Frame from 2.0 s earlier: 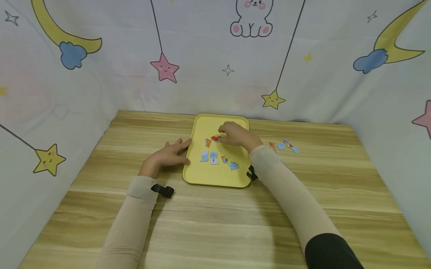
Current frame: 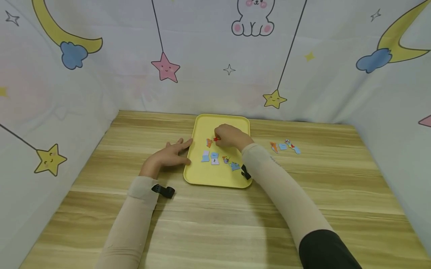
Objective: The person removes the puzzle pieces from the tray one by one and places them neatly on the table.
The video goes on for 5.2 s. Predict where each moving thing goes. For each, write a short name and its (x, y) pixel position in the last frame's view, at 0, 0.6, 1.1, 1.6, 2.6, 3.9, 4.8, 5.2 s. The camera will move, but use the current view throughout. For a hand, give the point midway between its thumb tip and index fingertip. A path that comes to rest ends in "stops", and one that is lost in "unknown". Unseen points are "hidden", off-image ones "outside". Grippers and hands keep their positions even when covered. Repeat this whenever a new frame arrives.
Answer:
red puzzle piece: (218, 139) (220, 138) (226, 136) (233, 137) (249, 136) (276, 137) (295, 143) (301, 143)
right hand: (215, 142) (217, 141) (224, 139) (230, 138) (245, 139) (270, 140) (290, 144) (295, 145)

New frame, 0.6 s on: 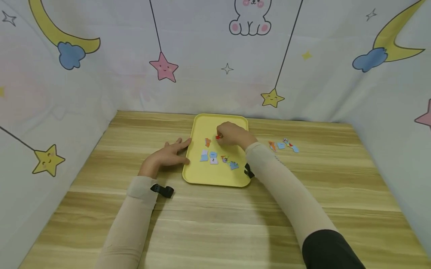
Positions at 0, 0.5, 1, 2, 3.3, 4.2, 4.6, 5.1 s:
red puzzle piece: (219, 137) (225, 135) (232, 136) (247, 135) (274, 136) (293, 141) (299, 141) (300, 142)
right hand: (216, 140) (222, 138) (228, 138) (244, 138) (268, 139) (288, 143) (293, 143) (294, 145)

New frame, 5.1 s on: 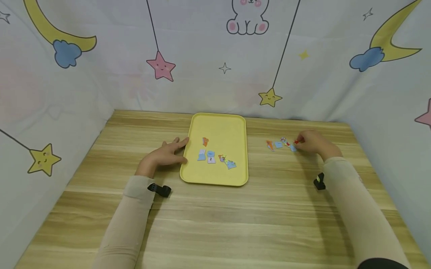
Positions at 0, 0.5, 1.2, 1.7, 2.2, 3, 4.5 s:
right hand: (292, 144) (291, 144) (281, 139) (271, 136) (262, 136) (248, 134) (214, 137)

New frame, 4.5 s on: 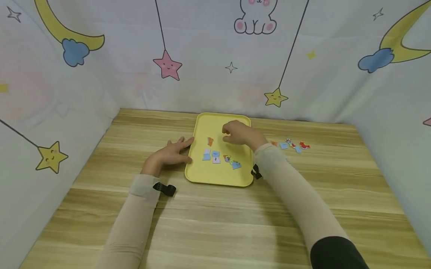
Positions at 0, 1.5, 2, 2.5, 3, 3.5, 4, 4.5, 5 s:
orange puzzle piece: (210, 141) (210, 140) (212, 140) (213, 140) (215, 139) (222, 137) (226, 136) (229, 136) (234, 137)
right hand: (219, 136) (208, 141) (208, 143) (208, 143) (213, 142) (220, 140) (224, 139) (228, 140) (232, 140)

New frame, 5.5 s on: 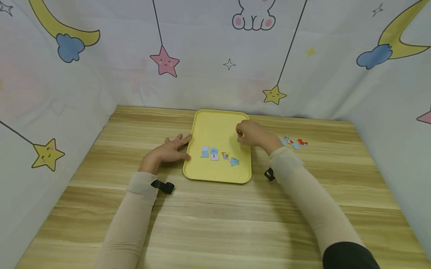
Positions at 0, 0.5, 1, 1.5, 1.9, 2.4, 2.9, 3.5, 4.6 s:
orange puzzle piece: (240, 134) (250, 133) (254, 134) (259, 135) (261, 136) (263, 138) (264, 138) hidden hidden
right hand: (236, 137) (245, 136) (250, 138) (256, 139) (257, 140) (259, 141) (261, 142) (257, 134) (240, 135)

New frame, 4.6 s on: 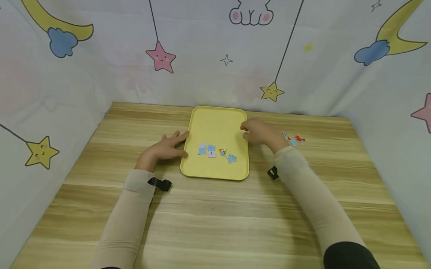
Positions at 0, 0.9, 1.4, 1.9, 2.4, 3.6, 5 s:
right hand: (238, 132) (229, 138) (223, 143) (218, 144) (206, 148) (199, 153) (204, 152)

